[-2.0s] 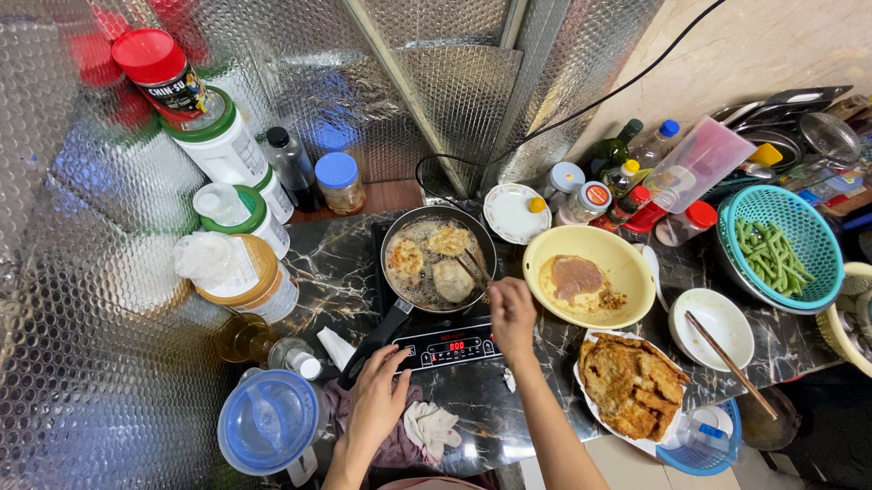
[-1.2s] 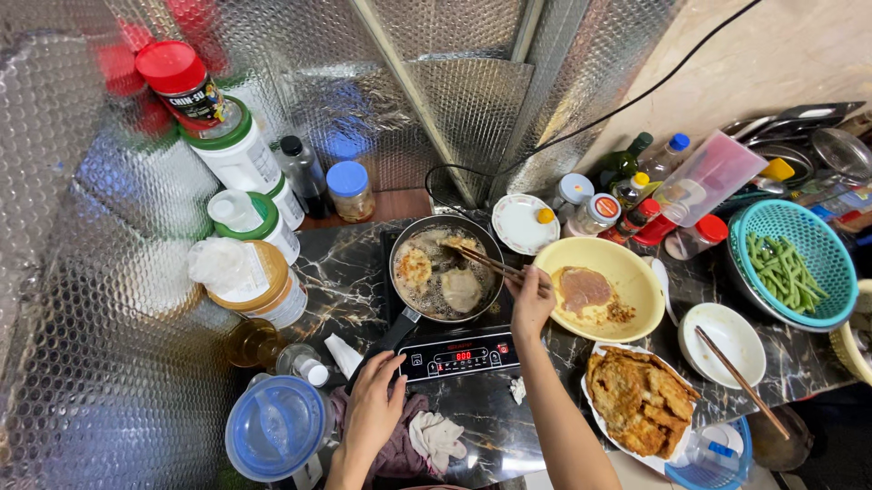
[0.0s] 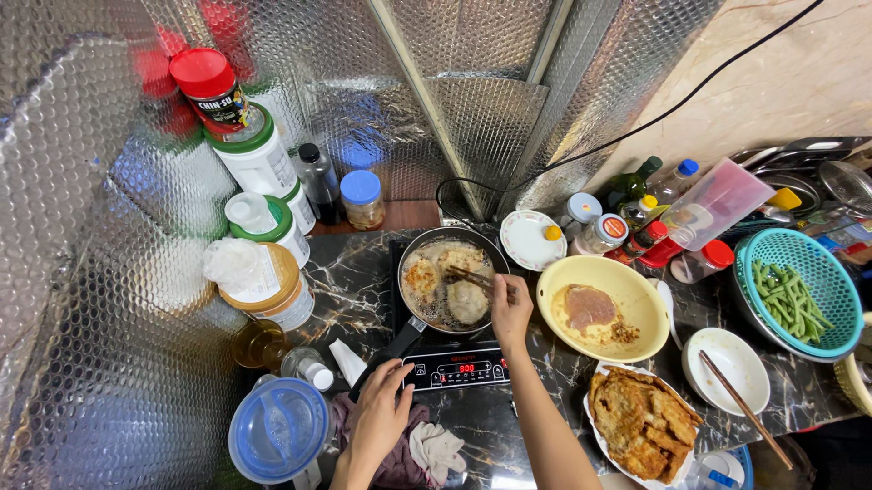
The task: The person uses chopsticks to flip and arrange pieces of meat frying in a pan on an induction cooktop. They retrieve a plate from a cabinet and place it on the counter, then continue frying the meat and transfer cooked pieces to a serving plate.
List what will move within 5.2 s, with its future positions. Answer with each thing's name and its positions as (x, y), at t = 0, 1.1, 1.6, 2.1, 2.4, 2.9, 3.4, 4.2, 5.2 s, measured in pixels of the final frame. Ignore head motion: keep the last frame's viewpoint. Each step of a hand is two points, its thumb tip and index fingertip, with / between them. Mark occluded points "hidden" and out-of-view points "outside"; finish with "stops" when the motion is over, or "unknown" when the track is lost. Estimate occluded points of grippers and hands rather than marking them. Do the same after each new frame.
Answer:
wooden chopsticks: (478, 279) (517, 315) (586, 321) (621, 341) (630, 338) (625, 334) (665, 327) (630, 328) (629, 334)
pale round fried meat piece: (466, 302) (480, 286) stops
left hand: (410, 386)/(406, 364) (412, 390)/(410, 367) (433, 392)/(432, 369) (503, 400)/(499, 376) (507, 397)/(503, 375) (509, 394)/(504, 371) (497, 397)/(490, 375) (487, 406)/(482, 383) (498, 407)/(494, 382)
right hand: (500, 277)/(498, 279) (538, 311)/(535, 315) (618, 329)/(606, 330) (637, 348)/(634, 345) (663, 347)/(656, 345) (655, 342)/(650, 339) (717, 345)/(703, 344) (649, 329)/(648, 330) (634, 327)/(632, 319)

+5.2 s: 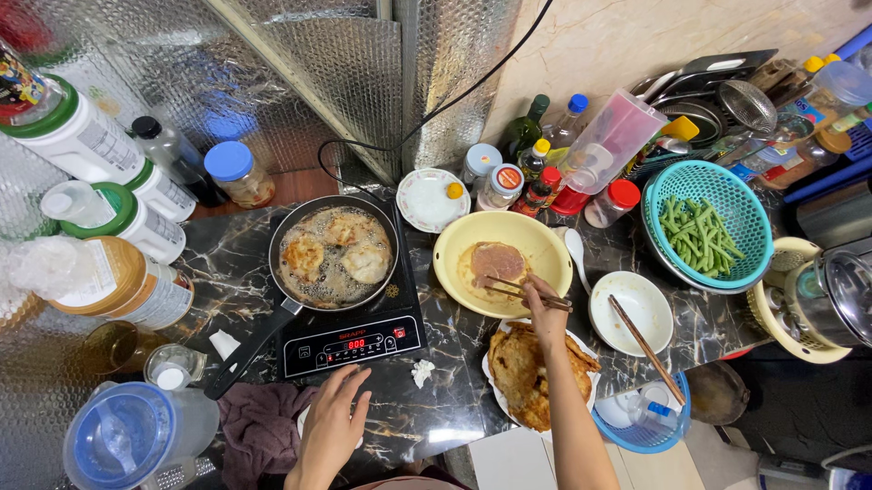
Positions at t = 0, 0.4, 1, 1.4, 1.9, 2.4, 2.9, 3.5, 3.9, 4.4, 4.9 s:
wooden chopsticks: (527, 293) (529, 293) (525, 292) (542, 286) (529, 285) (523, 283) (532, 285) (528, 285) (533, 289) (557, 281) (566, 280)
right hand: (530, 285)/(530, 277) (532, 284)/(532, 276) (529, 282)/(527, 276) (552, 277)/(549, 273) (537, 274)/(534, 271) (530, 272)/(527, 269) (543, 273)/(538, 271) (534, 275)/(531, 272) (537, 277)/(535, 271) (573, 271)/(567, 271) (581, 271)/(576, 273)

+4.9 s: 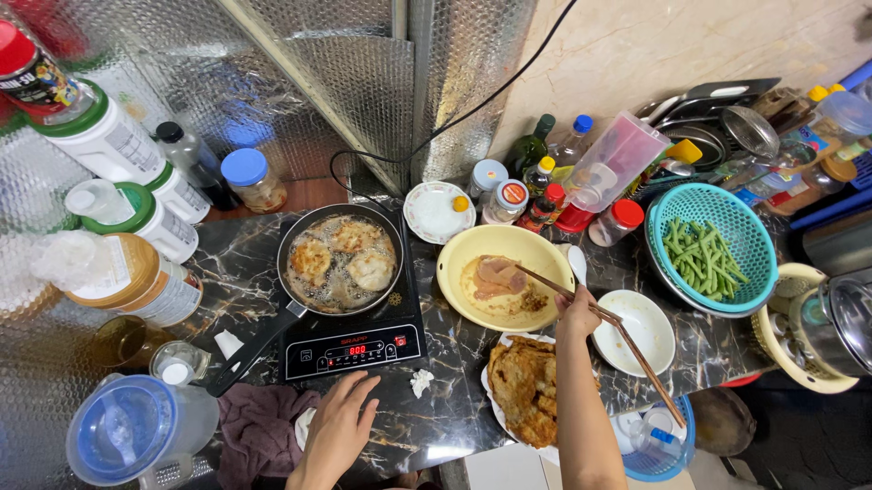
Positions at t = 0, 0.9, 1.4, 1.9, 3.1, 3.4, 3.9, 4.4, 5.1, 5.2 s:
wooden chopsticks: (568, 295) (592, 294) (609, 273) (469, 257) (384, 295) (391, 293) (379, 290) (367, 292) (367, 299) (362, 300)
small meat piece: hidden (526, 258) (534, 240) (365, 260) (307, 291) (307, 291) (307, 291) (307, 291) (323, 291) (329, 291)
left hand: (375, 402)/(374, 375) (371, 407)/(370, 380) (350, 412)/(350, 388) (301, 426)/(300, 400) (283, 402)/(285, 378) stops
right hand: (584, 286)/(579, 289) (611, 289)/(606, 289) (633, 271)/(628, 265) (489, 246)/(483, 244) (378, 284)/(378, 282) (386, 285)/(387, 282) (367, 284)/(369, 280) (359, 288)/(361, 284) (367, 290)/(366, 292) (361, 293)/(362, 294)

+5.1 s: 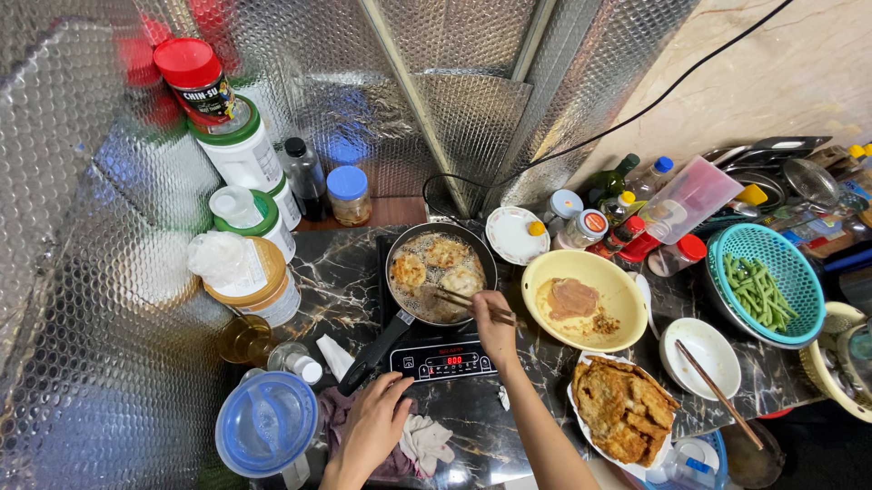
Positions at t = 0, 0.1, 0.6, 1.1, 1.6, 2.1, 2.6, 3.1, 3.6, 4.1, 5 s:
wooden chopsticks: (476, 306) (470, 307) (469, 283) (494, 240) (475, 240) (508, 269) (564, 333) (538, 327) (468, 263) (469, 246) (469, 254)
left hand: (408, 401)/(407, 378) (407, 401)/(406, 378) (396, 395)/(393, 373) (391, 387)/(387, 365) (382, 387)/(380, 361) (462, 405)/(462, 378) (470, 410)/(477, 373) (473, 388)/(467, 356) (389, 346)/(383, 326) (372, 332)/(367, 313) (373, 337)/(367, 315)
right hand: (477, 298)/(473, 299) (470, 301)/(469, 301) (465, 282)/(462, 272) (502, 230)/(499, 225) (484, 232)/(482, 226) (519, 257)/(511, 255) (607, 346)/(585, 343) (578, 338)/(565, 333) (483, 261)/(479, 265) (465, 244)/(466, 241) (477, 252)/(476, 249)

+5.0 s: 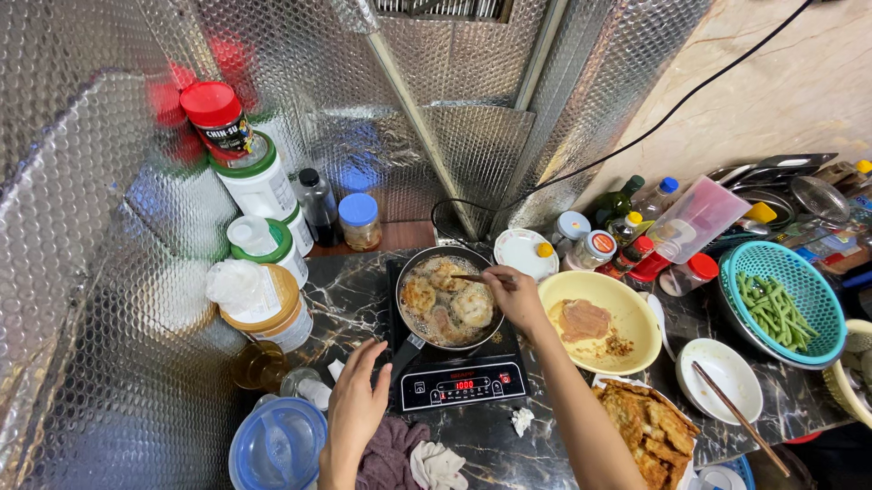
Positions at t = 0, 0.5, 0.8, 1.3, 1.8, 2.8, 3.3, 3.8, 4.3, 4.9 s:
wooden chopsticks: (480, 279) (522, 316) (520, 317) (522, 315) (523, 318) (514, 327) (512, 314) (516, 335) (557, 362) (577, 362)
left hand: (387, 363)/(381, 341) (394, 372)/(388, 348) (394, 374)/(389, 351) (395, 374)/(389, 350) (396, 374)/(390, 351) (400, 375)/(394, 352) (403, 373)/(399, 349) (414, 380)/(409, 354) (471, 382)/(466, 357) (503, 386)/(495, 362)
right hand: (487, 277)/(487, 273) (526, 314)/(524, 309) (524, 315)/(522, 308) (538, 303)/(531, 297) (546, 310)/(539, 305) (524, 323)/(520, 311) (524, 317)/(522, 307) (547, 336)/(532, 336) (598, 375)/(579, 371) (617, 374)/(600, 372)

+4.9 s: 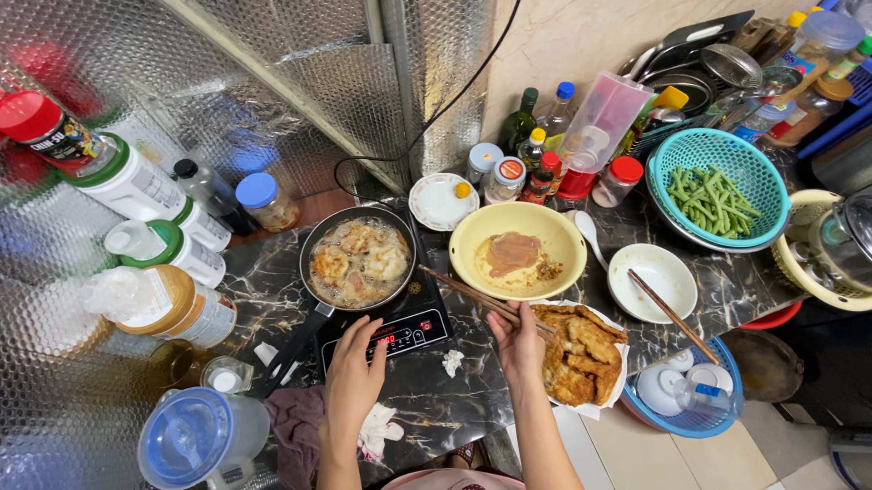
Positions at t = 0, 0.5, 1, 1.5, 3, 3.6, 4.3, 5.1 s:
wooden chopsticks: (486, 301) (458, 313) (459, 318) (557, 436) outside outside outside outside
left hand: (383, 341)/(376, 320) (394, 345)/(388, 326) (375, 353)/(372, 330) (431, 405)/(438, 388) outside outside outside outside
right hand: (527, 304)/(511, 306) (500, 309)/(485, 314) (503, 325)/(488, 325) (598, 484)/(580, 472) outside outside outside outside

